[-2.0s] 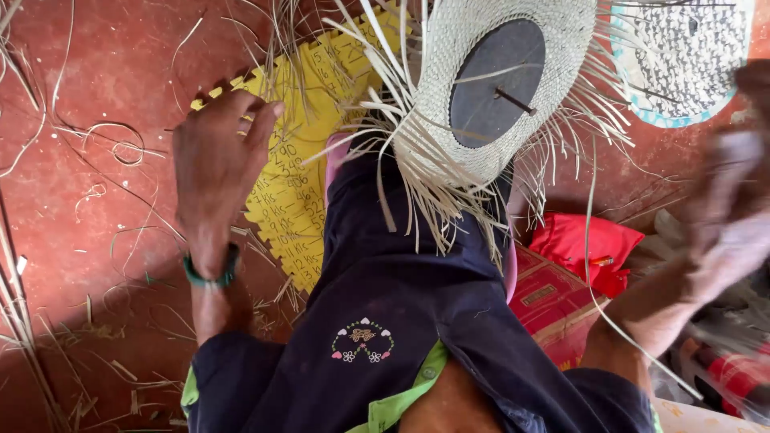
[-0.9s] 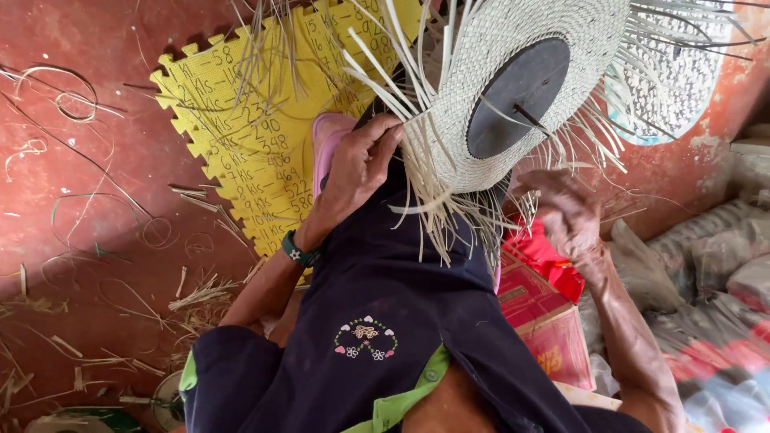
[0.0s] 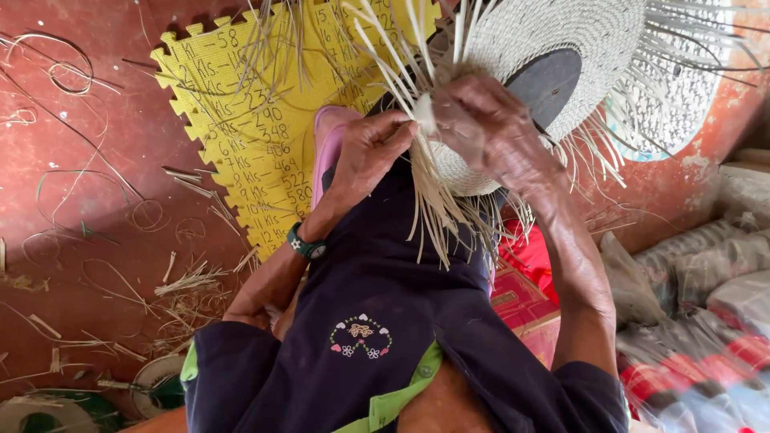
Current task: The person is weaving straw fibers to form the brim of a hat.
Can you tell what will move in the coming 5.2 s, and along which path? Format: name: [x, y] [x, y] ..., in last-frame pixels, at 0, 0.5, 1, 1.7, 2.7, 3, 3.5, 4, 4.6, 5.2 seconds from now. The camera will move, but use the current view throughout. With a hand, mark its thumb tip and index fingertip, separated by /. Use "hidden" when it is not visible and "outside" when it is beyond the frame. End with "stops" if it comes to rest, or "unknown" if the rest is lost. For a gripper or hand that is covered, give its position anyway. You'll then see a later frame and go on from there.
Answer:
left hand: [416, 126]/[424, 132] [415, 141]/[421, 138] [409, 140]/[421, 123] [418, 123]/[427, 121] [415, 118]/[422, 122] [422, 124]/[421, 127] [433, 116]/[434, 117] [419, 120]/[430, 113] [440, 113]/[430, 107] [429, 113]/[424, 111]
right hand: [436, 119]/[431, 109] [418, 129]/[416, 100] [422, 117]/[415, 99] [436, 124]/[429, 126] [440, 126]/[429, 124] [445, 108]/[430, 110] [440, 122]/[458, 107] [453, 96]/[453, 96] [435, 76]/[434, 83] [440, 103]/[437, 88]

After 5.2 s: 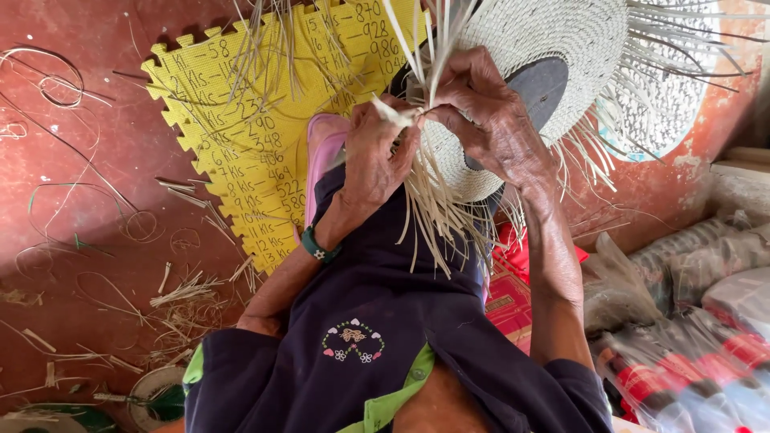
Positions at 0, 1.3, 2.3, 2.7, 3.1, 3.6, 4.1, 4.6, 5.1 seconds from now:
woven straw hat with dark center disc: [519, 109] [521, 111] [517, 113] [526, 111] stops
left hand: [417, 125]/[412, 123] [428, 121]/[418, 117] [432, 120]/[426, 125] [411, 126]/[392, 127] [402, 137]/[405, 150] [414, 149]/[423, 139] [406, 132]/[402, 129] [407, 134]/[407, 134] [411, 131]/[411, 139]
right hand: [425, 118]/[421, 105] [442, 140]/[432, 119] [429, 203]/[414, 210] [438, 126]/[433, 120] [434, 123]/[429, 126] [415, 137]/[419, 123] [416, 138]/[413, 128] [426, 110]/[428, 121] [431, 136]/[423, 137]

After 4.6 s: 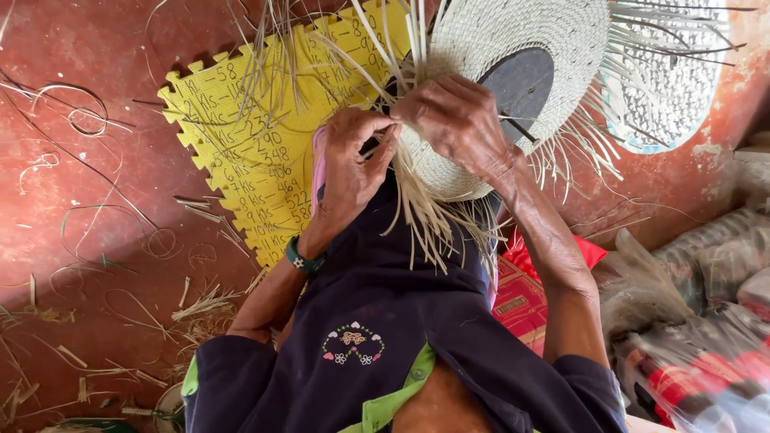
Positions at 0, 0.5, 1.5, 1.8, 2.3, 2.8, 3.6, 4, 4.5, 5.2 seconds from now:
left hand: [393, 126]/[393, 126] [398, 123]/[399, 131] [403, 109]/[408, 116] [395, 117]/[397, 131] [412, 120]/[416, 104] [410, 126]/[408, 122] [408, 109]/[388, 127] [416, 118]/[409, 88] [419, 118]/[413, 121] [414, 116]/[404, 104]
right hand: [410, 101]/[413, 112] [416, 126]/[409, 128] [429, 110]/[424, 106] [425, 124]/[418, 117] [410, 92]/[428, 64] [427, 105]/[438, 86] [448, 85]/[441, 86] [414, 97]/[417, 91] [447, 179]/[426, 165] [431, 125]/[413, 121]

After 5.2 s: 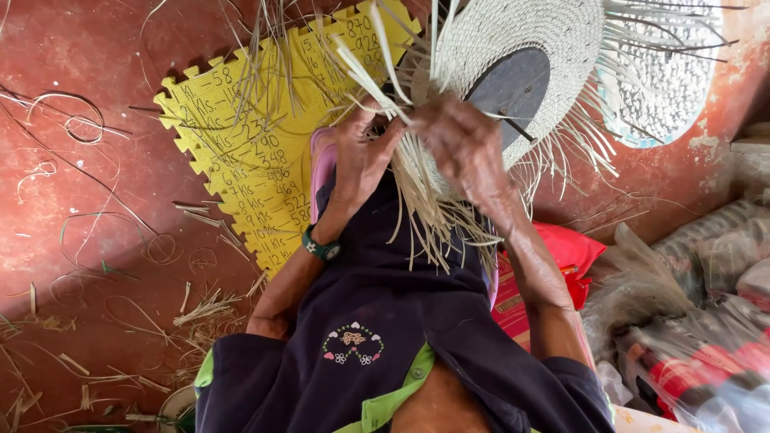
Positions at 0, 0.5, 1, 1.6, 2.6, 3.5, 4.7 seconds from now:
left hand: [410, 116]/[400, 105] [386, 119]/[379, 129] [389, 129]/[389, 132] [384, 135]/[387, 134] [386, 127]/[388, 123] [403, 119]/[405, 108] [415, 105]/[413, 84]
right hand: [427, 125]/[409, 122] [450, 117]/[444, 121] [414, 104]/[422, 114] [391, 120]/[388, 116] [386, 106]/[383, 106] [437, 125]/[411, 108] [432, 83]/[415, 64]

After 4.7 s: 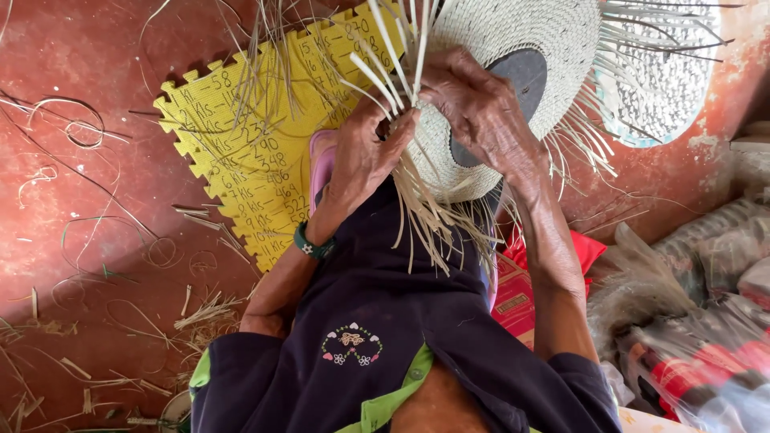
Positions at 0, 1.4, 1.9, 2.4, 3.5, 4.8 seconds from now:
short loose straw strand: hidden [498, 134] [520, 143] [379, 139] [359, 123] hidden
left hand: [413, 109]/[410, 89] [417, 117]/[411, 95] [414, 121]/[405, 95] [409, 132]/[401, 113] [309, 120]/[323, 120] [390, 122]/[384, 117]
right hand: [429, 88]/[413, 69] [498, 136]/[505, 128] [535, 145]/[530, 143] [406, 117]/[402, 120] [401, 120]/[404, 121] [400, 115]/[402, 112]

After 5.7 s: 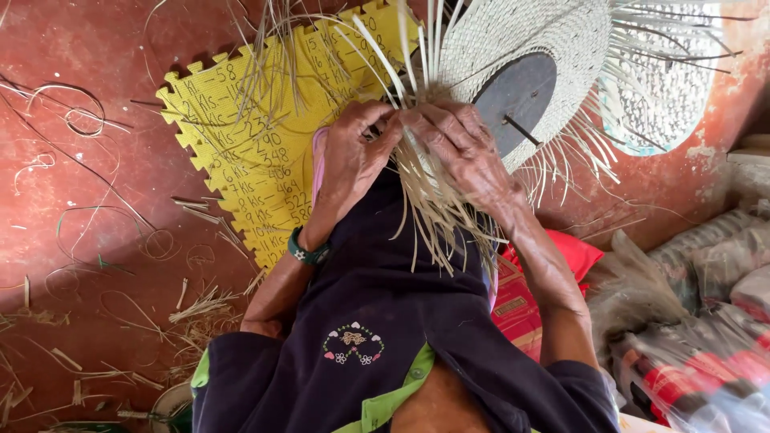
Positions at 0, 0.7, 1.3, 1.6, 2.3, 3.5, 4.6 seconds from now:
left hand: [399, 115]/[398, 120] [397, 134]/[398, 135] [399, 129]/[401, 120] [396, 129]/[408, 125] [398, 122]/[405, 119] [419, 121]/[411, 124] [408, 115]/[429, 110]
right hand: [420, 134]/[407, 118] [410, 119]/[404, 105] [408, 120]/[407, 103] [420, 129]/[413, 128] [421, 109]/[416, 112] [428, 82]/[423, 93] [442, 101]/[446, 86]

